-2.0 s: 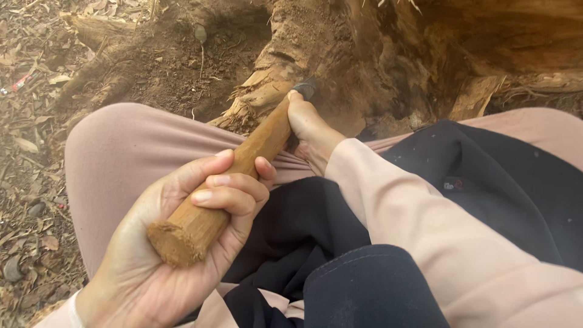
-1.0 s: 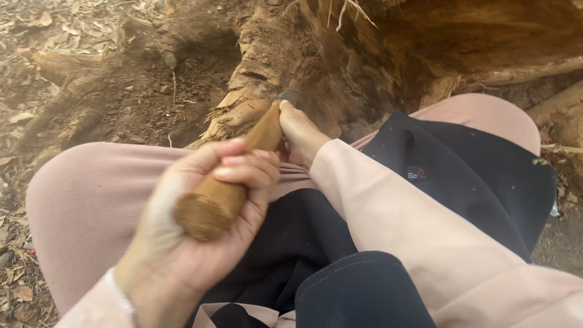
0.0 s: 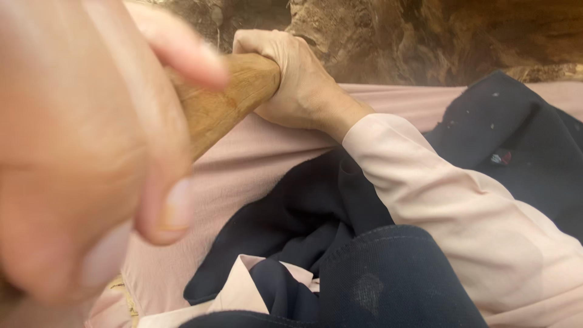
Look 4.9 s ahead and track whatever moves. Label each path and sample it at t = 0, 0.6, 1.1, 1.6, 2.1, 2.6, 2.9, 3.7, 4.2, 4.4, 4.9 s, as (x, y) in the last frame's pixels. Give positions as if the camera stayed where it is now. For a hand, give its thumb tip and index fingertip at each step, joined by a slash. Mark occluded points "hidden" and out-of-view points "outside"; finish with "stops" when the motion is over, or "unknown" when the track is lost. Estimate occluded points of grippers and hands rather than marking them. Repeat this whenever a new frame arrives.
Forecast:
wooden-handled chisel: (228, 91) (238, 88) (240, 101) (220, 79) (257, 78) (141, 46) (187, 98) (229, 83) (243, 90) (275, 67) (221, 108)
left hand: (120, 113)/(160, 67) (105, 115)/(148, 95) (128, 99)/(171, 96) (100, 95)/(133, 81) (156, 64)/(196, 38) outside (51, 108)/(88, 97) (131, 91)/(171, 87) (167, 123)/(190, 100) (231, 102)/(209, 48) (130, 118)/(187, 121)
right hand: (239, 84)/(252, 68) (251, 93)/(261, 76) (251, 100)/(255, 83) (248, 74)/(246, 60) (257, 84)/(261, 66) (203, 77)/(219, 64) (228, 93)/(236, 74) (238, 88)/(242, 69) (260, 88)/(261, 66) (287, 62)/(288, 47) (258, 86)/(258, 72)

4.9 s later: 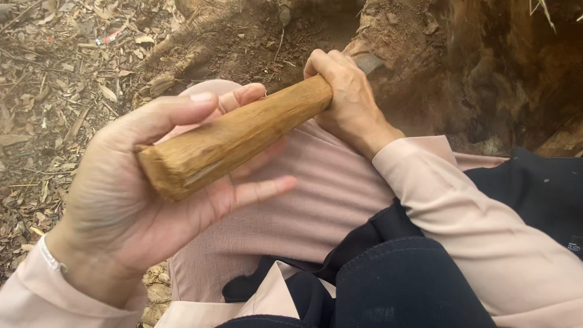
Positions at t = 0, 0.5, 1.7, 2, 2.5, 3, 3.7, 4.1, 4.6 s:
wooden-handled chisel: (278, 111) (299, 54) (344, 85) (352, 85) (376, 104) (366, 92) (378, 99) (395, 88) (384, 81)
left hand: (200, 113)/(246, 120) outside/(309, 17) (367, 45)/(380, 65) (378, 44)/(392, 58) (390, 80)/(388, 90) (363, 109)/(367, 114) (467, 36)/(450, 59) (468, 38)/(461, 43) (394, 92)/(390, 96)
right hand: (315, 92)/(318, 80) (317, 58)/(336, 50) (349, 63)/(355, 62) (360, 65)/(365, 64) (364, 68)/(368, 64) (358, 81)/(365, 69) (361, 77)/(372, 66) (369, 68)/(373, 61) (400, 59)/(393, 58)

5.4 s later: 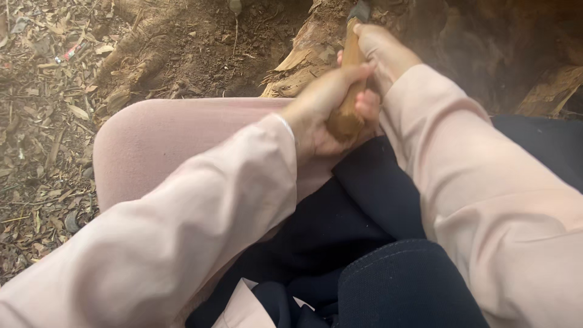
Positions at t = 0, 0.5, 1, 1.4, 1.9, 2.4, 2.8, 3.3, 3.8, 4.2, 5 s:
wooden-handled chisel: (352, 62) (364, 98) (358, 96) (354, 83) (357, 76) (353, 65) (370, 62) (361, 56) (372, 84) (381, 65) (394, 81)
left hand: (378, 72)/(374, 75) (366, 125)/(368, 117) (370, 95)/(374, 85) (354, 93)/(365, 106) (372, 85)/(373, 84) (359, 84)/(356, 68) (379, 75)/(371, 63) (374, 79)/(364, 64) (381, 86)/(391, 106) (390, 74)/(395, 81) (390, 74)/(398, 97)
right hand: (360, 26)/(348, 45) (366, 57)/(357, 70) (361, 40)/(351, 55) (354, 30)/(346, 45) (363, 28)/(349, 43) (376, 11)/(354, 28) (386, 9)/(364, 26) (377, 7)/(360, 23) (378, 45)/(360, 57) (380, 27)/(369, 41) (410, 44)/(389, 49)

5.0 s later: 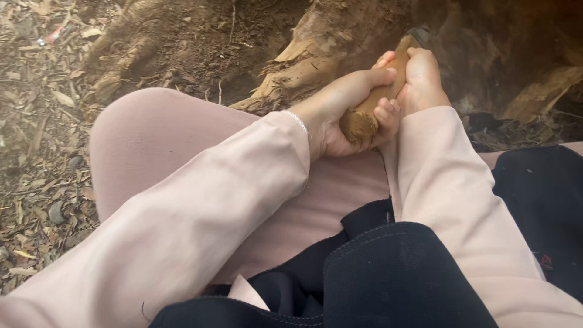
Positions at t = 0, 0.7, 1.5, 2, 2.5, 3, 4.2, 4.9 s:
wooden-handled chisel: (394, 75) (377, 74) (393, 96) (392, 62) (372, 39) (372, 56) (362, 52) (379, 58)
left hand: (391, 67)/(398, 91) (384, 78)/(395, 95) (409, 99)/(421, 110) (404, 71)/(406, 85) (386, 57)/(373, 78) (383, 76)/(370, 92) (376, 63)/(376, 84) (388, 62)/(389, 85)
right hand: (410, 38)/(389, 43) (386, 37)/(370, 46) (395, 54)/(378, 65) (390, 30)/(374, 41) unknown

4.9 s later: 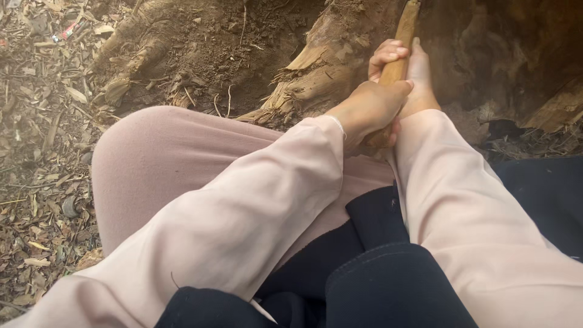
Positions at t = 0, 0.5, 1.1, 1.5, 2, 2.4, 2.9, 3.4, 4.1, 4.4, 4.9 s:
wooden-handled chisel: (396, 64) (393, 51) (398, 65) (390, 53) (402, 66) (393, 70) (388, 68) (384, 65) (402, 56) (388, 66) (394, 82)
left hand: (406, 69)/(406, 94) (396, 53)/(406, 77) (396, 62)/(409, 85) (393, 46)/(410, 62) (417, 75)/(434, 93) (398, 85)/(413, 105) (391, 84)/(402, 108) (393, 83)/(406, 110) (410, 64)/(424, 88) (393, 70)/(406, 94) (391, 89)/(389, 116)
right hand: (419, 18)/(397, 30) (388, 5)/(377, 29) (402, 8)/(383, 30) (396, 8)/(378, 22) (405, 37)/(385, 52) (398, 38)/(380, 50) (394, 39)/(372, 52) (396, 36)/(371, 52) (402, 26)/(379, 42) (398, 21)/(373, 40) (415, 59)/(392, 60)

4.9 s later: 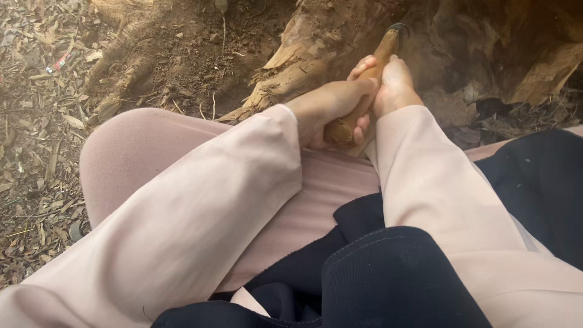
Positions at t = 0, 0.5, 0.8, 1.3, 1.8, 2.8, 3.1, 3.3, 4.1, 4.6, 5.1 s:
wooden-handled chisel: (373, 73) (357, 72) (348, 74) (329, 77) (342, 75) (367, 62) (370, 52) (361, 51) (366, 56) (361, 62) (383, 87)
left hand: (369, 79)/(371, 106) (359, 83)/(362, 106) (345, 76)/(354, 102) (316, 72)/(334, 103) (335, 72)/(352, 99) (366, 66)/(388, 91) (370, 55)/(390, 69) (360, 52)/(381, 63) (374, 66)/(378, 91) (366, 64)/(374, 88) (390, 90)/(409, 106)
right hand: (392, 50)/(370, 52) (359, 33)/(354, 44) (349, 41)/(337, 61) (335, 36)/(328, 46) (350, 34)/(338, 46) (366, 26)/(350, 40) (367, 14)/(350, 30) (361, 13)/(344, 27) (380, 18)/(356, 31) (368, 17)/(356, 36) (380, 50)/(365, 63)

